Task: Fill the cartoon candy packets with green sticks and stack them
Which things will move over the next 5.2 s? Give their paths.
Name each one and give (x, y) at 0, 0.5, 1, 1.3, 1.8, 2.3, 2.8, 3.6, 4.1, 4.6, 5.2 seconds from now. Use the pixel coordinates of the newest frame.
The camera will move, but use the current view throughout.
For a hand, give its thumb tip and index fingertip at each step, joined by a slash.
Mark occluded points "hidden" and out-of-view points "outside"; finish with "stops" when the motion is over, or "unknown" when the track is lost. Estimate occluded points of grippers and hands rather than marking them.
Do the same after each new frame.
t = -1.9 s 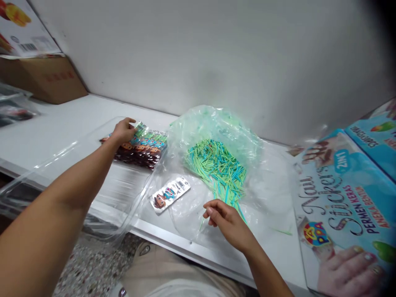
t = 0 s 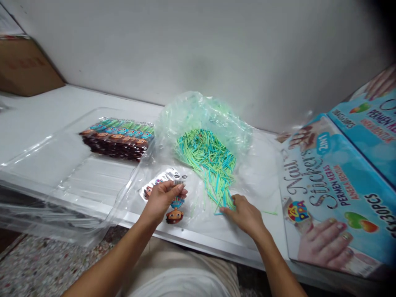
cartoon candy packet: (176, 204) (177, 202) (184, 198) stops
bunch of green sticks: hidden (220, 194) (227, 189) (221, 187) (218, 187) (224, 192) (224, 195) (223, 197) stops
left hand: (187, 186)/(184, 191) (189, 185)/(186, 181) (196, 173)/(196, 169) (223, 168)/(227, 165) (198, 169)/(207, 168) (222, 186)/(221, 189) (225, 192)/(223, 191) (220, 190)/(218, 193) (226, 197)/(224, 198) (219, 198)/(224, 198) (221, 198)/(224, 198)
right hand: (225, 204)/(231, 200) (221, 191)/(223, 193) (227, 188)/(226, 189) (221, 192)/(217, 194) (223, 181)/(215, 184) (221, 192)/(218, 201) (220, 196)/(219, 207) (219, 198)/(218, 210) (218, 201)/(218, 213) (216, 201)/(216, 213) (219, 200)/(213, 200)

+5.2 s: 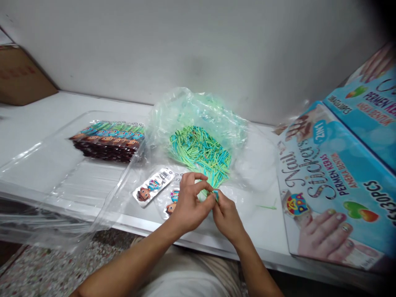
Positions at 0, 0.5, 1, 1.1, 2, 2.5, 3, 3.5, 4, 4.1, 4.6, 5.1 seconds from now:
cartoon candy packet: (173, 197) (173, 197) (173, 197) (173, 197) (173, 197) (173, 197) (173, 197) (174, 208) (181, 195) (182, 195) (182, 198) (188, 199)
bunch of green sticks: (214, 196) (214, 195) (220, 192) (220, 189) (207, 204) (208, 182) (192, 173) (200, 182) (199, 193) stops
left hand: (213, 195)/(215, 195) (215, 198)/(213, 202) (217, 186)/(211, 193) (216, 181)/(211, 189) (204, 175)/(212, 176) (175, 185)/(175, 187) (172, 188)/(164, 177) (189, 194)/(186, 200) (191, 194)/(189, 201) (190, 194)/(189, 200) (190, 195)/(186, 205) (196, 202)/(192, 209)
right hand: (212, 197)/(206, 198) (215, 199)/(210, 190) (227, 198)/(221, 188) (229, 199)/(223, 189) (204, 210)/(206, 220) (203, 183)/(207, 192) (184, 176)/(189, 182) (198, 188)/(206, 197) (199, 200)/(209, 207) (199, 201)/(210, 208) (200, 205)/(211, 209) (191, 204)/(189, 179)

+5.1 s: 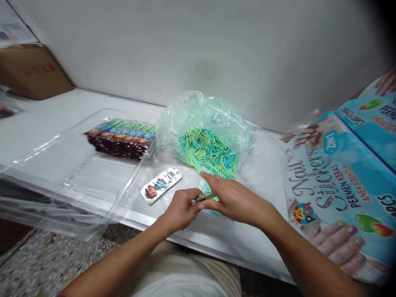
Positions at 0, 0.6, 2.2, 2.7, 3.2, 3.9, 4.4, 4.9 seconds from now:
cartoon candy packet: (197, 200) (200, 200) (122, 129) (124, 134) hidden hidden hidden hidden
cartoon candy packet: (161, 184) (161, 184) (161, 184) (161, 184) (161, 184) (160, 183) (160, 182) (172, 214)
bunch of green sticks: (207, 196) (198, 186) (128, 124) (133, 128) hidden hidden hidden hidden
left hand: (204, 203)/(199, 209) (203, 182)/(201, 182) (129, 125)/(127, 114) (134, 128)/(135, 124) unknown
right hand: (200, 204)/(198, 180) (200, 196)/(205, 199) (196, 192)/(194, 191) (187, 185)/(185, 187) (176, 176)/(182, 176) (180, 175)/(181, 175) (183, 169)/(180, 171) (200, 190)/(196, 189)

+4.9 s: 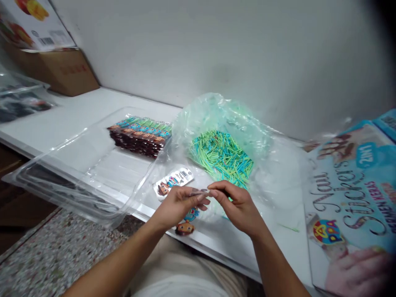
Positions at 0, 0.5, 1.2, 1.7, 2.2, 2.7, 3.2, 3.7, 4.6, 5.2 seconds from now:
cartoon candy packet: (190, 212) (199, 219) (194, 204) (211, 234) stops
bunch of green sticks: hidden (230, 209) (234, 195) (229, 188) (231, 191) (242, 205) (236, 210) (236, 208) (237, 210) (238, 214)
left hand: (207, 198)/(210, 196) (207, 198)/(207, 202) (207, 190)/(205, 187) (233, 167)/(238, 169) (211, 171)/(217, 168) (239, 203)/(237, 202) (235, 211)/(230, 211) (229, 207)/(229, 206) (233, 211)/(232, 212) (237, 208)/(235, 210)
right hand: (215, 191)/(211, 190) (237, 215)/(236, 219) (236, 195)/(236, 198) (229, 196)/(230, 199) (243, 182)/(231, 189) (237, 210)/(234, 218) (231, 215)/(228, 226) (229, 213)/(226, 221) (230, 215)/(229, 225) (233, 216)/(230, 228)

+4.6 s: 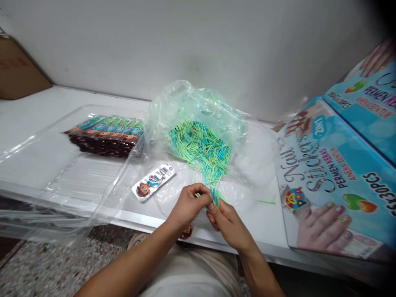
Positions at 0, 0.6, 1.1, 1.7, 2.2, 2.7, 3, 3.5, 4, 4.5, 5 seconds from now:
cartoon candy packet: (187, 229) (187, 229) (187, 229) (187, 229) (187, 214) (181, 208) (185, 191) (192, 198) (190, 199) (186, 197) (190, 199)
bunch of green sticks: (215, 197) (216, 200) (216, 201) (204, 189) (197, 182) (204, 181) (204, 185) (202, 197) (198, 197) (202, 193) (200, 197)
left hand: (211, 199)/(211, 199) (214, 194)/(212, 197) (219, 197)/(218, 195) (220, 226)/(229, 206) (188, 192)/(188, 190) (197, 191)/(197, 200) (196, 193)/(195, 196) (190, 197)/(196, 196) (200, 203)/(196, 209) (197, 200)/(191, 209) (195, 200)/(194, 205)
right hand: (208, 203)/(210, 212) (211, 204)/(211, 215) (211, 205)/(214, 218) (197, 233)/(188, 235) (197, 187)/(200, 190) (200, 186)/(204, 193) (202, 192)/(209, 199) (204, 203)/(207, 202) (198, 202)/(194, 191) (200, 205)/(199, 195) (212, 197)/(209, 197)

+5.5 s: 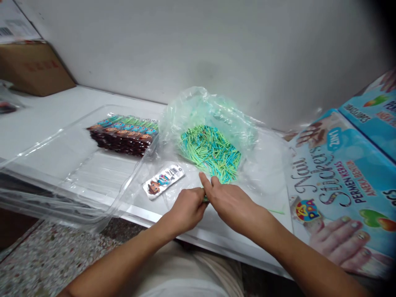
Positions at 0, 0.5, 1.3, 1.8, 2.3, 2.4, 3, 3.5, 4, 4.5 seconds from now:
cartoon candy packet: (204, 200) (194, 221) (197, 222) (197, 222) (201, 201) (201, 201) (202, 197) (198, 190) (132, 117) (148, 129)
bunch of green sticks: (206, 199) (205, 193) (205, 193) (203, 194) (195, 190) (195, 190) (201, 186) (199, 178) (132, 105) (152, 125)
left hand: (204, 203)/(207, 207) (216, 203)/(215, 212) (218, 205)/(216, 213) (216, 206)/(214, 213) (208, 186)/(212, 187) (207, 184)/(211, 181) (209, 191)/(203, 187) (197, 189)/(195, 188) (137, 115)/(131, 109) (153, 127)/(149, 121)
right hand: (228, 201)/(201, 178) (213, 187)/(205, 185) (232, 172)/(229, 169) (206, 200)/(203, 183) (213, 195)/(212, 182) (211, 194)/(208, 193) (204, 200)/(208, 198) (195, 198)/(196, 196) (201, 191)/(200, 195) (205, 190)/(202, 195)

